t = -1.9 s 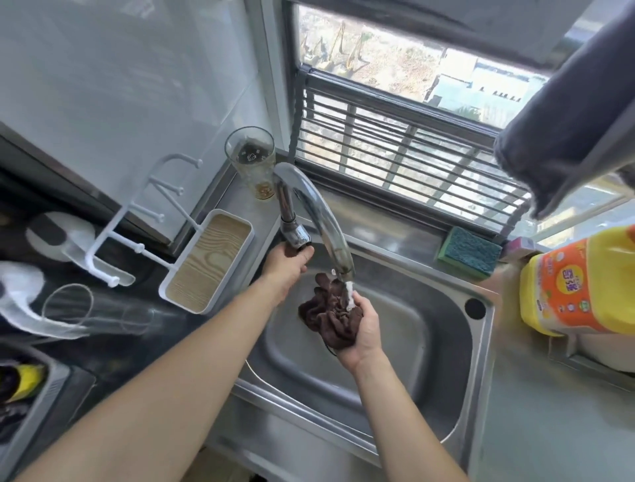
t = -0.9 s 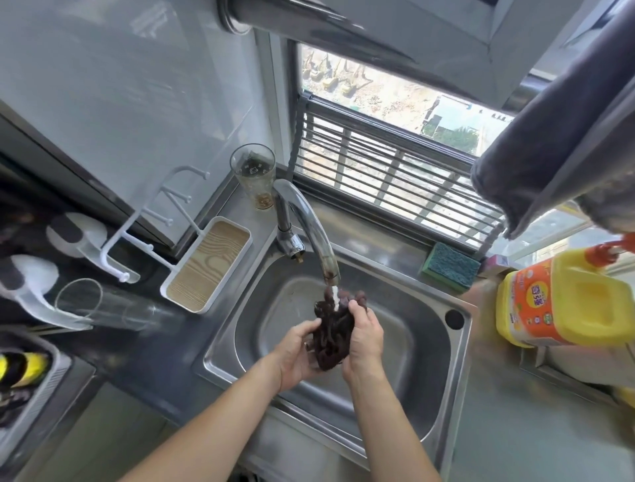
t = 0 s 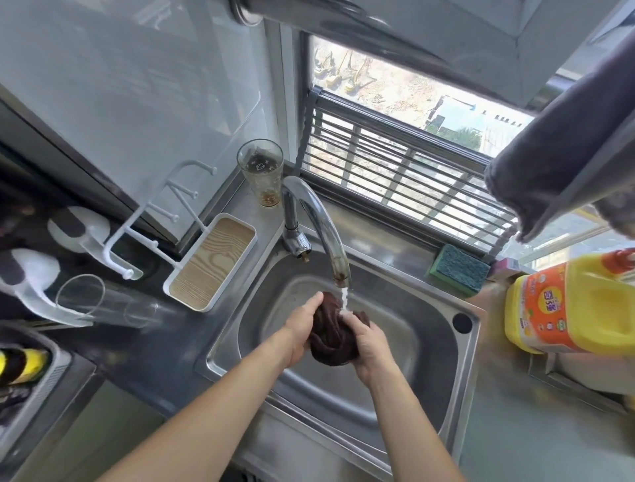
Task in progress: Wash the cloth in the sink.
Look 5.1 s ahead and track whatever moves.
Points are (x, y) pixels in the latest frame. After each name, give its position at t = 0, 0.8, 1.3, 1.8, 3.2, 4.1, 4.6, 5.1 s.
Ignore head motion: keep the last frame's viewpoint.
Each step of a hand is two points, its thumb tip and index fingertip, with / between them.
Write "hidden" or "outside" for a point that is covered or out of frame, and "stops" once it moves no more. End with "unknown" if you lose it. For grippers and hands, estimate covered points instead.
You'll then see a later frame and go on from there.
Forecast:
left hand: (324, 294)/(341, 310) (324, 307)/(336, 314) (343, 319)/(333, 310) (329, 309)/(339, 319) (322, 320)/(331, 309) (323, 313)/(325, 322) (331, 305)/(339, 312) (319, 297)/(323, 307)
right hand: (338, 313)/(337, 318) (347, 304)/(345, 308) (359, 306)/(355, 323) (366, 303)/(355, 308) (346, 315)/(354, 320) (350, 317)/(354, 317) (328, 320)/(332, 328) (322, 326)/(326, 330)

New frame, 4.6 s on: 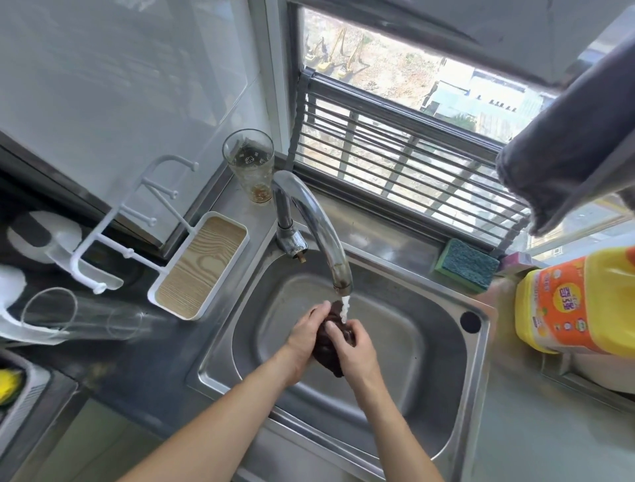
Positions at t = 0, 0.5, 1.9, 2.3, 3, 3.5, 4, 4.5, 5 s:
dark brown cloth: (330, 342) (327, 333) (337, 332) (336, 351) (324, 354) (329, 345) (351, 337) (355, 337) (343, 342)
left hand: (331, 308)/(339, 314) (318, 299)/(322, 309) (321, 319)/(325, 320) (346, 325)/(354, 335) (334, 312)/(341, 331) (329, 311)/(321, 317) (341, 298)/(336, 317) (347, 320)/(341, 333) (346, 315)/(354, 331)
right hand: (327, 325)/(332, 332) (322, 332)/(326, 336) (356, 311)/(356, 317) (360, 304)/(349, 322) (344, 316)/(331, 332) (337, 325)/(329, 327) (368, 319)/(357, 317) (378, 303)/(367, 320) (369, 297)/(355, 311)

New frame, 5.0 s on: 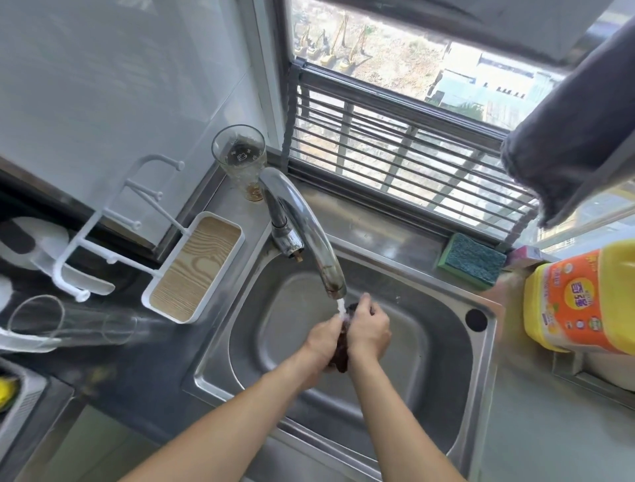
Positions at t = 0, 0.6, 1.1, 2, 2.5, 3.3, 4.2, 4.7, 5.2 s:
dark brown cloth: (343, 343) (323, 354) (320, 330) (320, 353) (326, 326) (321, 321) (318, 354) (337, 343) (323, 323)
left hand: (346, 315)/(355, 332) (330, 311)/(338, 328) (310, 309)/(318, 317) (333, 300)/(339, 316) (305, 318)/(312, 305) (310, 291)/(331, 313) (333, 311)/(336, 324) (336, 316)/(344, 336) (310, 296)/(326, 311)
right hand: (369, 296)/(356, 311) (342, 304)/(328, 321) (340, 332)/(334, 339) (339, 301)/(327, 317) (352, 320)/(351, 323) (326, 327)/(332, 344) (334, 311)/(324, 328) (354, 294)/(345, 312) (344, 322)/(345, 330)

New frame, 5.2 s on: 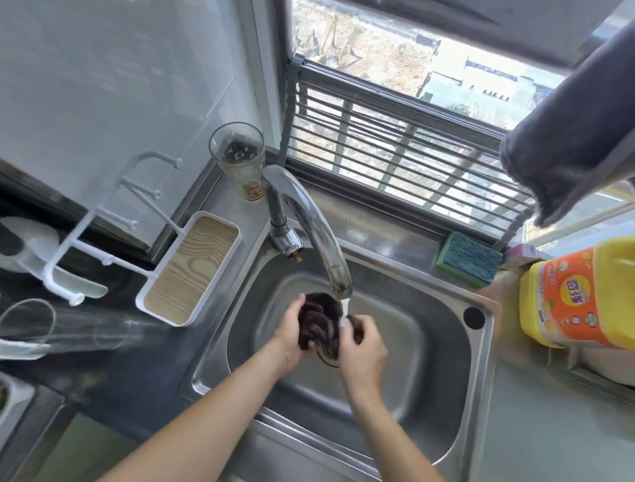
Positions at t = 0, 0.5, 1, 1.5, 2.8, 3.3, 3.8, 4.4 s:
dark brown cloth: (322, 323) (324, 316) (321, 324) (326, 311) (317, 323) (332, 351) (316, 334) (320, 347)
left hand: (309, 296)/(326, 311) (327, 301)/(334, 317) (304, 289)/(318, 303) (324, 295)/(333, 315) (324, 295)/(328, 312) (332, 313)/(344, 334) (309, 291)/(316, 308) (331, 309)/(338, 325)
right hand: (344, 321)/(346, 330) (328, 322)/(315, 335) (338, 317)/(338, 338) (329, 316)/(318, 330) (323, 329)/(322, 349) (352, 308)/(339, 323) (315, 335)/(319, 342) (344, 309)/(332, 324)

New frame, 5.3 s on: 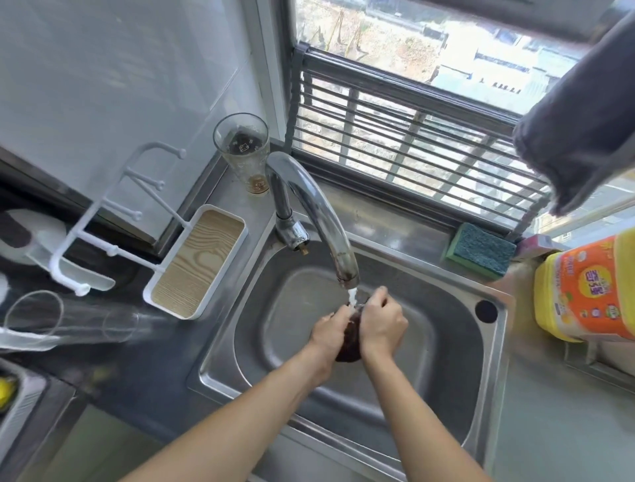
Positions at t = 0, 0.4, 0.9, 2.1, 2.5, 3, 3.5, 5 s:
dark brown cloth: (350, 339) (347, 339) (329, 350) (326, 327) (344, 338) (327, 315) (322, 325) (333, 339)
left hand: (354, 314)/(361, 325) (351, 314)/(358, 325) (336, 303)/(348, 318) (325, 294)/(344, 312) (338, 305)/(354, 319) (304, 295)/(314, 303) (334, 295)/(337, 307) (338, 306)/(351, 327)
right hand: (387, 288)/(371, 301) (379, 289)/(364, 302) (344, 304)/(341, 317) (329, 307)/(337, 323) (367, 292)/(351, 305) (340, 301)/(352, 301) (331, 305)/(320, 325) (359, 302)/(353, 317)

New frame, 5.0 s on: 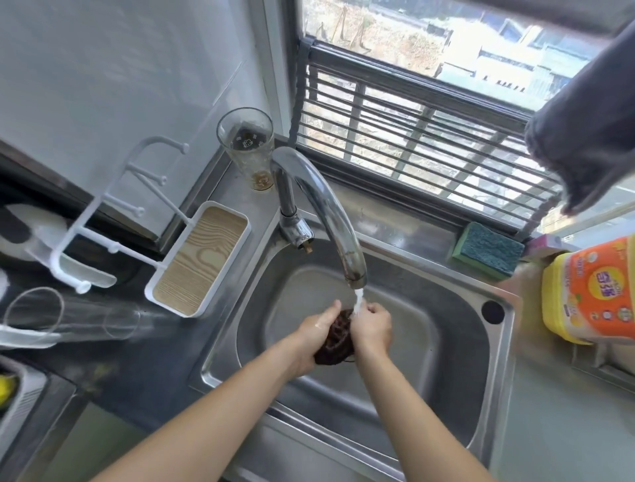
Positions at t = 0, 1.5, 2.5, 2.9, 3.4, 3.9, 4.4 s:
dark brown cloth: (336, 339) (339, 320) (341, 321) (346, 321) (343, 315) (341, 309) (342, 316)
left hand: (342, 305)/(355, 326) (329, 277)/(334, 288) (315, 256)/(336, 270) (360, 355)/(361, 307) (342, 325)/(346, 314) (355, 341)/(360, 318) (327, 327)/(332, 313)
right hand: (363, 301)/(356, 316) (345, 299)/(333, 304) (345, 307)/(347, 304) (343, 286)/(343, 291) (371, 339)/(365, 296) (342, 307)/(343, 298) (377, 324)/(359, 315)

